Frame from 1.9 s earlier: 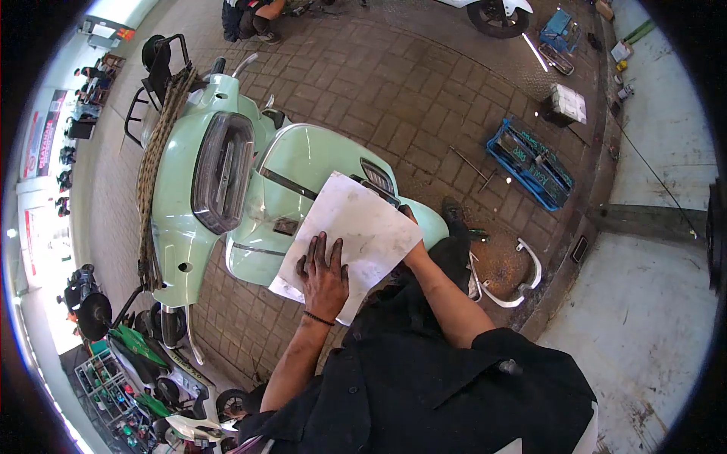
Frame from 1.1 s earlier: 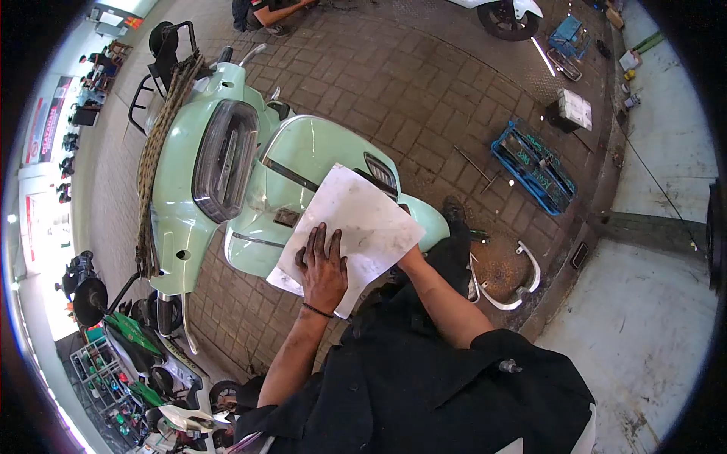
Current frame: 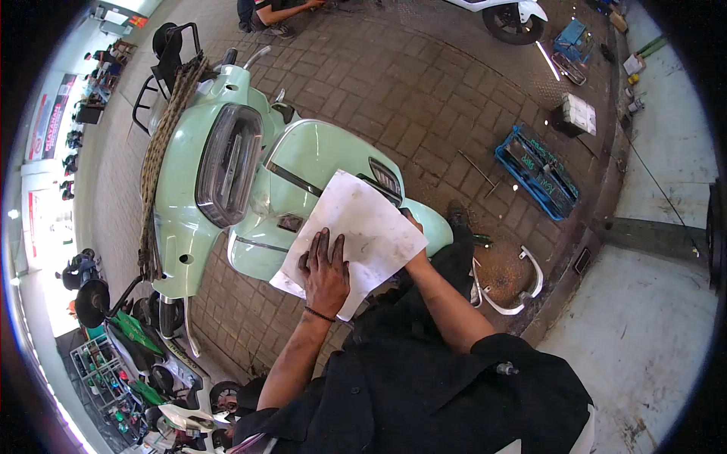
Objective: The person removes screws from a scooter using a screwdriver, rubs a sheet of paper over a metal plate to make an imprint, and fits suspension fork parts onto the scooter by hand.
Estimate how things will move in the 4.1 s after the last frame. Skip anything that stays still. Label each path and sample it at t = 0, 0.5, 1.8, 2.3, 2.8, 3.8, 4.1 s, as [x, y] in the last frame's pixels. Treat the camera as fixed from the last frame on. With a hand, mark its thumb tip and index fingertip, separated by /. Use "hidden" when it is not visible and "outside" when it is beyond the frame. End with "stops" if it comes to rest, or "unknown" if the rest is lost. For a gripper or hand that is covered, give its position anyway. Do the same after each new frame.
smudged white paper sheet: [352, 238] [350, 237] [348, 243] [358, 248] [361, 243] [372, 251] [367, 248]
left hand: [344, 265]/[339, 237] [335, 261]/[337, 235] [338, 263]/[316, 225] [346, 264]/[324, 230] [338, 230]/[324, 219] [348, 225]/[332, 217] [343, 228]/[329, 223]
right hand: [385, 227]/[392, 215] [387, 212]/[392, 198] [384, 261]/[378, 250] [385, 263]/[387, 251] [384, 258]/[387, 249] [401, 269]/[402, 255] [406, 268]/[407, 252]

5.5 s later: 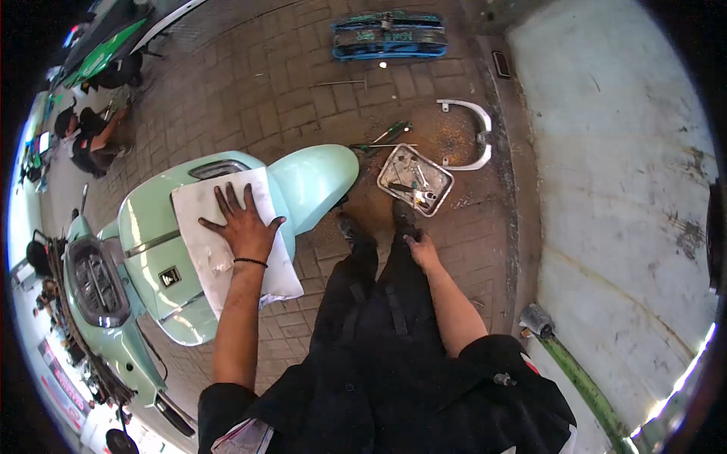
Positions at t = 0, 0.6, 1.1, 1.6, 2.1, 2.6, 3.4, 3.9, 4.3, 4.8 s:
smudged white paper sheet: [233, 238] [241, 188] [233, 203] [225, 219] [217, 237] [212, 237] [209, 234] [209, 236] [212, 228] [211, 227]
left hand: [276, 223]/[248, 189] [269, 210]/[243, 188] unknown
right hand: [408, 237]/[414, 234] [412, 177]/[420, 178] unknown

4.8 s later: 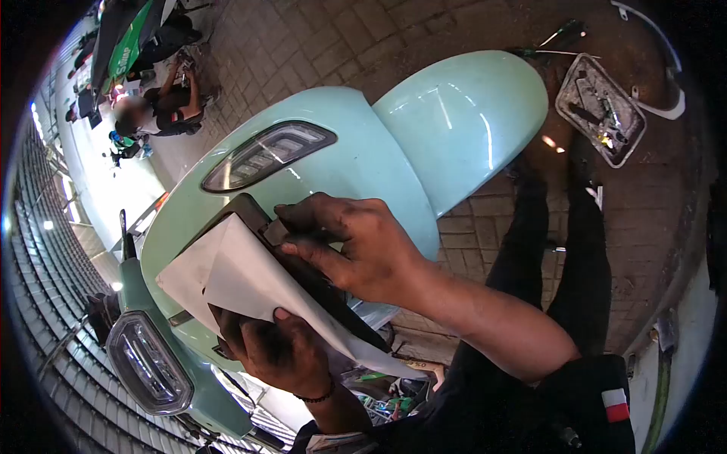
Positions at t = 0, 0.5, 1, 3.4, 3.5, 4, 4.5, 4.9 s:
smudged white paper sheet: [259, 293] [256, 290] [251, 295] hidden [279, 314] [303, 302] [282, 326] [284, 319]
left hand: [280, 305]/[250, 300] [279, 304]/[249, 299] [274, 308]/[268, 316] [288, 255]/[251, 239] [271, 289]/[236, 273] [309, 305]/[294, 307] [328, 345]/[318, 345] [330, 336]/[326, 327]
right hand: [297, 248]/[293, 216] [287, 260]/[280, 237] [293, 242]/[285, 211] [612, 148]/[616, 147] [608, 155]/[610, 151] [427, 338]/[420, 303] [403, 401]/[399, 381] [402, 337]/[401, 322]

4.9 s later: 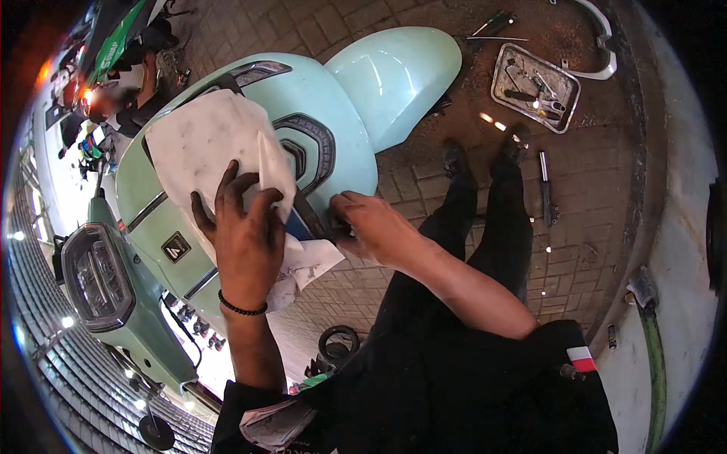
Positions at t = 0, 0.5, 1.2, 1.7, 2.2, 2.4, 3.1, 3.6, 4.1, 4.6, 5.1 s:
smudged white paper sheet: [233, 187] [237, 183] [238, 180] [239, 180] [242, 179] [244, 184] [275, 153] [279, 148] [277, 151] [275, 152] [265, 159]
small black clip: [336, 222] [324, 221] [324, 222] [321, 225] [319, 229] hidden hidden hidden hidden hidden hidden
left hand: [274, 219]/[269, 194] [301, 247]/[284, 196] [300, 243]/[285, 194] [304, 239]/[287, 196] [302, 232]/[286, 193] [311, 248]/[282, 187] [229, 240]/[206, 222] [233, 241]/[207, 224] [235, 240]/[210, 222] [225, 241]/[201, 230] [225, 200]/[215, 198]
right hand: [346, 235]/[342, 214] [332, 232]/[323, 214] [326, 229]/[328, 215] [322, 232]/[324, 226] [328, 237]/[327, 225] [340, 246]/[335, 237] [295, 174]/[325, 149] [257, 88]/[288, 62] [270, 101]/[299, 102] [268, 115]/[303, 102] [631, 162]/[629, 163]

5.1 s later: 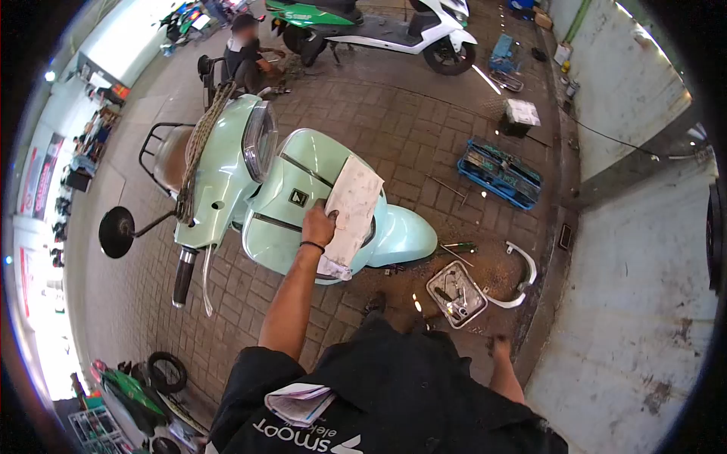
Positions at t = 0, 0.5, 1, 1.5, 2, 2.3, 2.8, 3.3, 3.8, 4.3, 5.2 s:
smudged white paper sheet: [350, 216] [339, 215] [329, 216] [325, 216] [330, 222] [350, 214] [350, 230] stops
curved silver grab rail: [526, 285] [526, 285] [526, 285] [526, 285] [526, 285] [526, 285] [526, 285] [526, 285] [522, 286] [538, 290] [560, 301]
black and chrome fork leg: [422, 361] [422, 361] [422, 361] [422, 361] [422, 361] [422, 361] [422, 361] [422, 361] [423, 360] [411, 364] [387, 371]
left hand: [335, 211]/[325, 204] [334, 207]/[321, 194] [333, 208]/[319, 195] [330, 207]/[319, 194] [335, 209]/[323, 192] [351, 233]/[337, 222] [468, 403]/[460, 404] [455, 433]/[451, 435] [425, 366]/[414, 362] [418, 370]/[408, 370] [401, 362]/[391, 377]
right hand: [492, 334]/[491, 336] [505, 344]/[507, 343] [506, 389]/[505, 389] [510, 368]/[509, 368] [523, 328]/[521, 329] [540, 324]/[541, 323] [561, 320]/[562, 317] [526, 323]/[526, 321] [519, 308]/[515, 293] [527, 309]/[526, 298] [560, 321]/[563, 316]

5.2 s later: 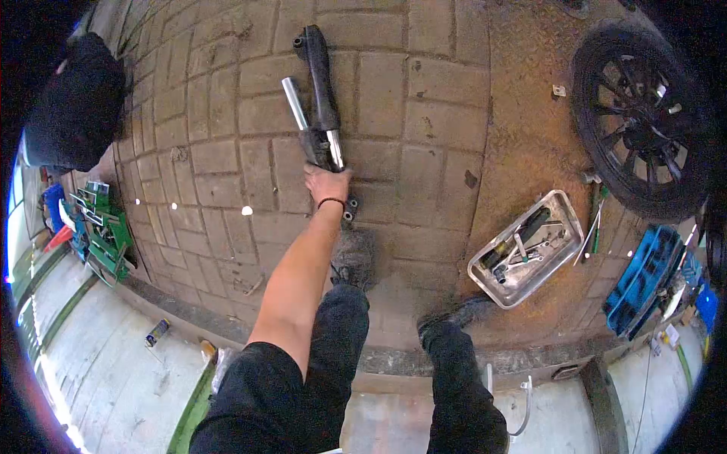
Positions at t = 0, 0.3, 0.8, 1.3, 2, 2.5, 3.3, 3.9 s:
curved silver grab rail: [509, 414] [514, 420] [497, 402] [507, 440] hidden hidden hidden hidden
black and chrome fork leg: [315, 148] [312, 147] [314, 149] [242, 207] hidden hidden hidden hidden
black and chrome fork leg: [324, 102] [320, 105] [320, 104] [273, 120] [93, 386] hidden hidden hidden
left hand: [351, 170]/[304, 164] [346, 175]/[310, 163] [349, 170]/[324, 167] [273, 205]/[265, 217] [113, 396]/[112, 385] unknown
right hand: [489, 433]/[491, 428] [487, 436]/[488, 433] [484, 440]/[487, 436] outside unknown

